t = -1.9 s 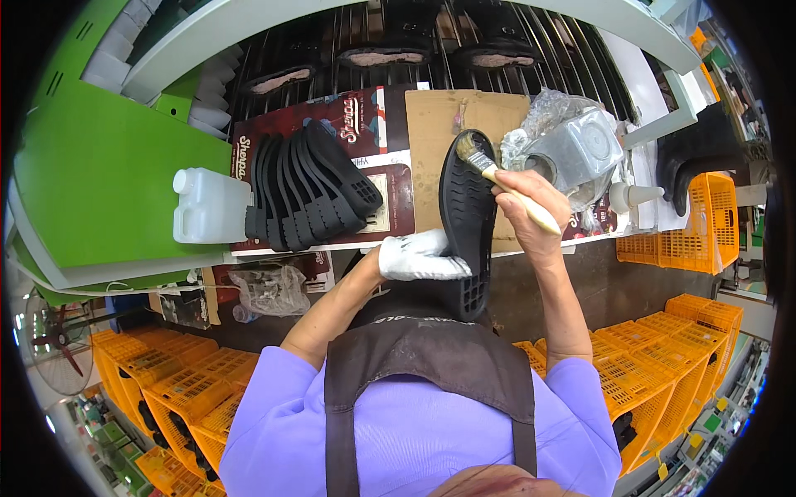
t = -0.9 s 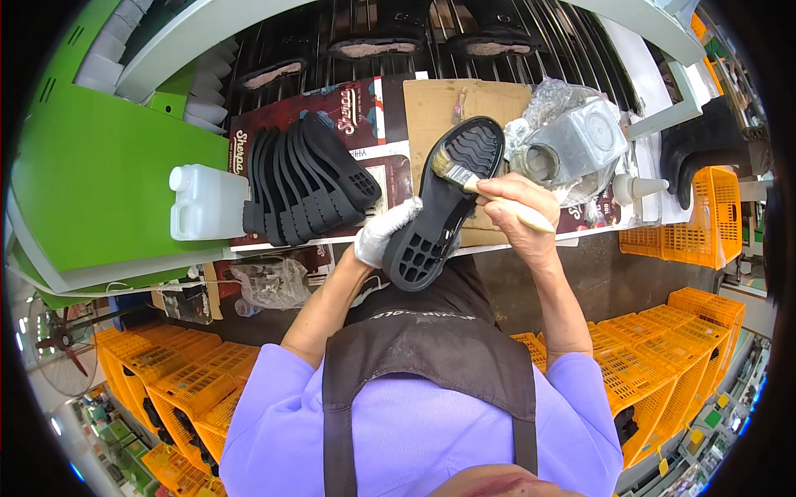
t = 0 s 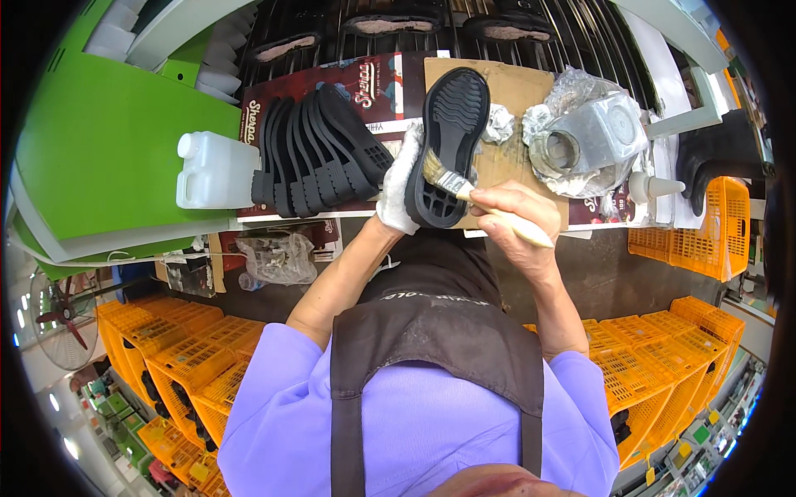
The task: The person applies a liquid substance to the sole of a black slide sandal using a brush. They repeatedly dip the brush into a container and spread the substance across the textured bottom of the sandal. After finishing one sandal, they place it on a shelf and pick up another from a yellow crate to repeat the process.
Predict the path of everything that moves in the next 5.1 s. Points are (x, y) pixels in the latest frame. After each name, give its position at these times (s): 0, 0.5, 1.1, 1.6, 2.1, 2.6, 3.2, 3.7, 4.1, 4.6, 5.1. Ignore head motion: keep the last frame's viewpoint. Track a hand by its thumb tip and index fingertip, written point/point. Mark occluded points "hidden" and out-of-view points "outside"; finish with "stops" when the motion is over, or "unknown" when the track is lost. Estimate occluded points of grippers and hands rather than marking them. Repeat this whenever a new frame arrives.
black rubber sole: (448, 147) (447, 159) (452, 193) (459, 216) (460, 227) (450, 179) (457, 198) (466, 183) (452, 167) (440, 165) (445, 185)
wooden-handled brush: (483, 201) (481, 216) (474, 225) (476, 224) (501, 222) (539, 198) (545, 173) (532, 175) (519, 221) (480, 214) (522, 157)
left hand: (409, 129)/(458, 129) (414, 130)/(454, 127) (455, 200)/(475, 178) (455, 210)/(477, 207) (456, 191)/(475, 225) (417, 147)/(469, 169) (430, 171)/(471, 191) (462, 206)/(467, 170) (445, 187)/(453, 159) (397, 162)/(439, 163) (407, 172)/(454, 186)
right hand: (474, 222)/(475, 195) (476, 244)/(476, 211) (485, 262)/(471, 219) (498, 255)/(477, 229) (521, 237)/(504, 234) (545, 226)/(538, 209) (541, 184)/(537, 167) (519, 166)/(519, 169) (504, 213)/(505, 219) (479, 238)/(469, 219) (518, 166)/(514, 151)

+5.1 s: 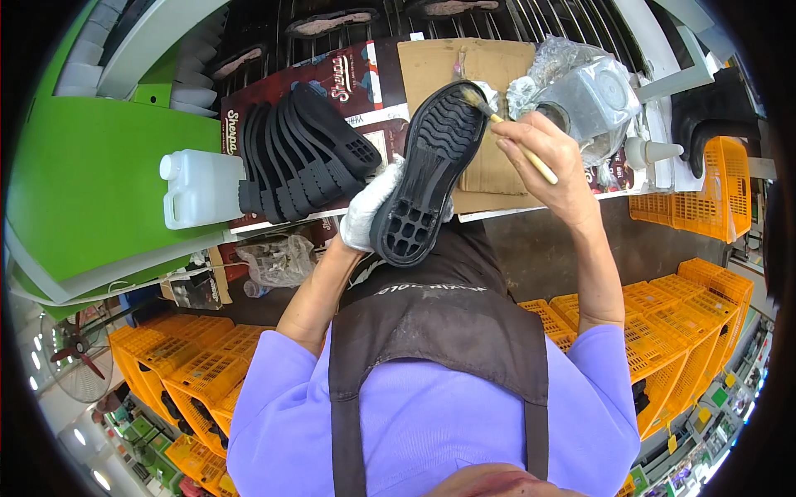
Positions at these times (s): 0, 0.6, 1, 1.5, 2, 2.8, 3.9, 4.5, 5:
black rubber sole: (430, 173) (427, 160) (425, 168) (423, 165) (420, 153) (425, 146) (424, 183) (428, 174) (419, 13)
wooden-handled brush: (509, 134) (474, 180) (508, 102) (457, 211) (439, 237) (459, 181) (518, 140) (483, 172) (591, 155)
left hand: (389, 163)/(440, 172) (392, 164)/(429, 157) (396, 174)/(429, 160) (376, 154)/(428, 161) (377, 140)/(426, 136) (375, 135)/(423, 133) (384, 158)/(434, 173) (378, 156)/(436, 171) outside
right hand: (506, 144)/(499, 129) (473, 180)/(465, 184) (494, 101)/(491, 91) (471, 228)/(455, 218) (451, 259)/(432, 246) (467, 176)/(454, 175) (516, 147)/(509, 142) (485, 191)/(475, 180) (606, 172)/(593, 156)

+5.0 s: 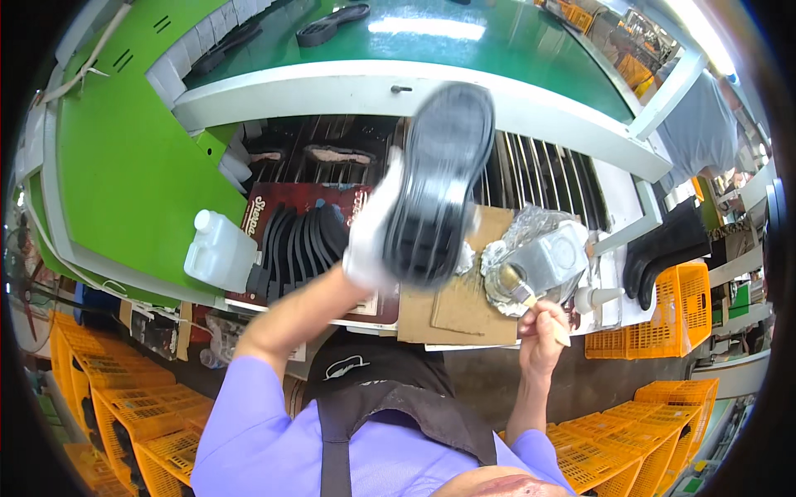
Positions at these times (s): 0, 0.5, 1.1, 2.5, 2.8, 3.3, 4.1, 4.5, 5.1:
black rubber sole: (438, 186) hidden hidden hidden hidden (445, 25) stops
wooden-handled brush: (535, 304) (536, 311) (536, 277) (534, 268) stops
row of nested black soles: (298, 251) (298, 251) (298, 251) (296, 267) (290, 269) (294, 251) stops
left hand: (393, 156)/(470, 175) (429, 120)/(435, 110) (376, 285)/(389, 287) (272, 287)/(245, 275) (266, 291)/(244, 283) (321, 273)/(323, 251) (327, 278)/(333, 259) stops
right hand: (546, 316)/(539, 305) (538, 314)/(542, 309) (529, 274)/(527, 277) (347, 281)/(351, 261) (338, 284)/(343, 262) (323, 319)/(336, 267) stops

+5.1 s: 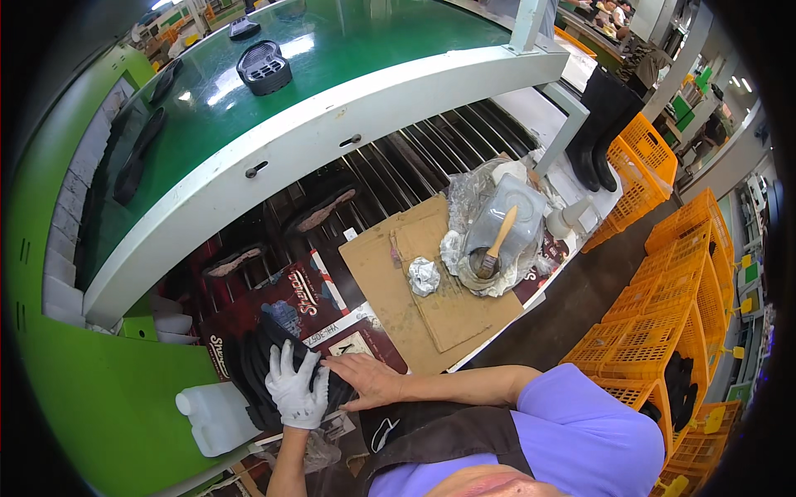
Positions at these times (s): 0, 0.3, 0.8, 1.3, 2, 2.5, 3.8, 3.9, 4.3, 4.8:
bunch of black soles: hidden hidden hidden hidden hidden hidden hidden hidden (726, 245) (718, 229)
left hand: (322, 373)/(315, 354) (322, 373)/(315, 355) (324, 375)/(316, 355) (321, 373)/(312, 357) (491, 323)/(495, 313) (657, 296)/(654, 294) (696, 194)/(691, 198) (700, 197)/(696, 199) (719, 221)/(711, 227) (721, 229)/(716, 236)

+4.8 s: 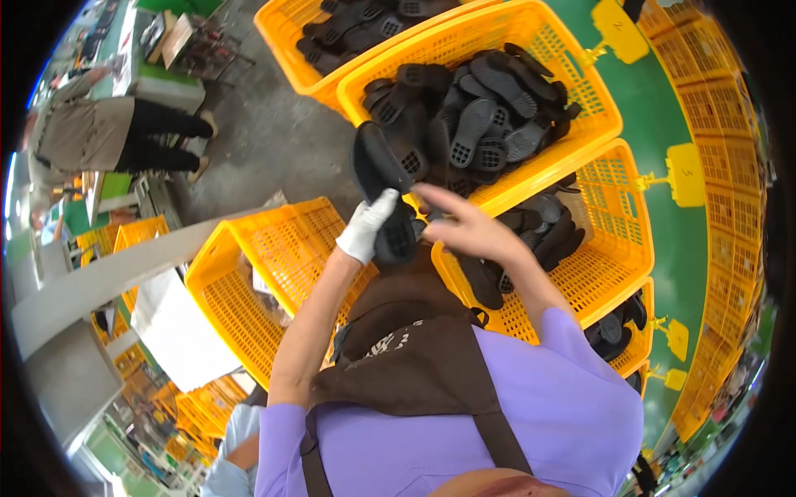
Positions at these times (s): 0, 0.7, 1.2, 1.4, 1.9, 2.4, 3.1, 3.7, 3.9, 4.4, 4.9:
bunch of black soles: (386, 193) (348, 223) (365, 215) (378, 197) (369, 252) (336, 246) (344, 249) (336, 261) (334, 268) (317, 262) (356, 233)
left hand: (389, 188)/(404, 191) (336, 217)/(369, 216) (348, 212)/(376, 203) (349, 199)/(384, 186) (332, 237)/(362, 230) (317, 254)/(331, 229) (322, 251)/(337, 232) (314, 257)/(337, 244) (314, 264)/(338, 250) (295, 259)/(322, 242) (333, 229)/(360, 210)
right hand: (437, 227)/(422, 195) (462, 120)/(480, 108) (483, 126)/(478, 108) (406, 197)/(400, 157) (423, 86)/(428, 74) (389, 79)/(398, 74) (411, 78)/(424, 79) (403, 74)/(417, 82) (399, 74)/(406, 81) (409, 90)/(424, 68) (345, 248)/(353, 192)

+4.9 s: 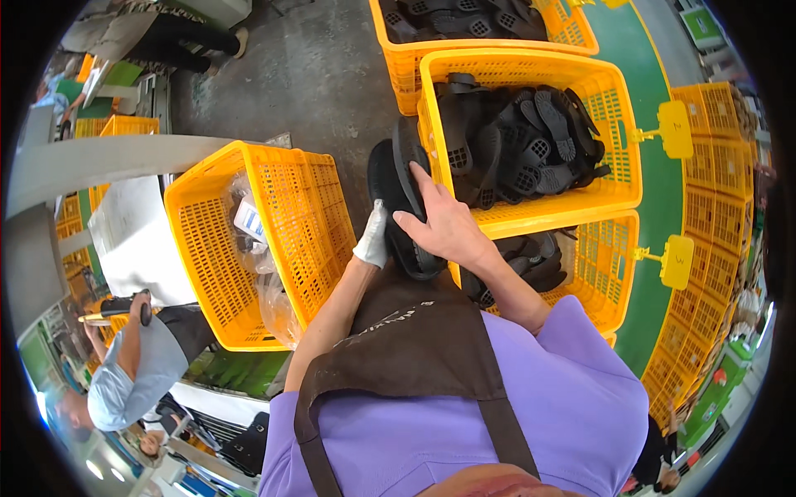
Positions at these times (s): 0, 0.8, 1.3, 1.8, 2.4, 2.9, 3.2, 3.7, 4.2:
bunch of black soles: (403, 203) (368, 229) (381, 216) (422, 183) (408, 199) (434, 193) (404, 206) (371, 233) (326, 309)
black rubber sole: hidden (458, 93) (481, 109) (412, 198) (391, 207) (354, 257) (398, 196) (372, 237) (326, 309)
left hand: (377, 190)/(403, 181) (317, 225)/(373, 198) (335, 202)/(386, 190) (377, 178)/(418, 169) (372, 196)/(410, 174) (396, 218)/(422, 207) (402, 210)/(424, 200) (354, 232)/(367, 220) (309, 313)/(318, 293)
right hand: (400, 215)/(423, 162) (474, 72)/(477, 91) (501, 117)/(493, 109) (419, 268)/(406, 221) (417, 275)/(389, 226) (402, 311)/(362, 268) (412, 305)/(390, 256) (380, 245)/(366, 220) (267, 297)/(252, 269)

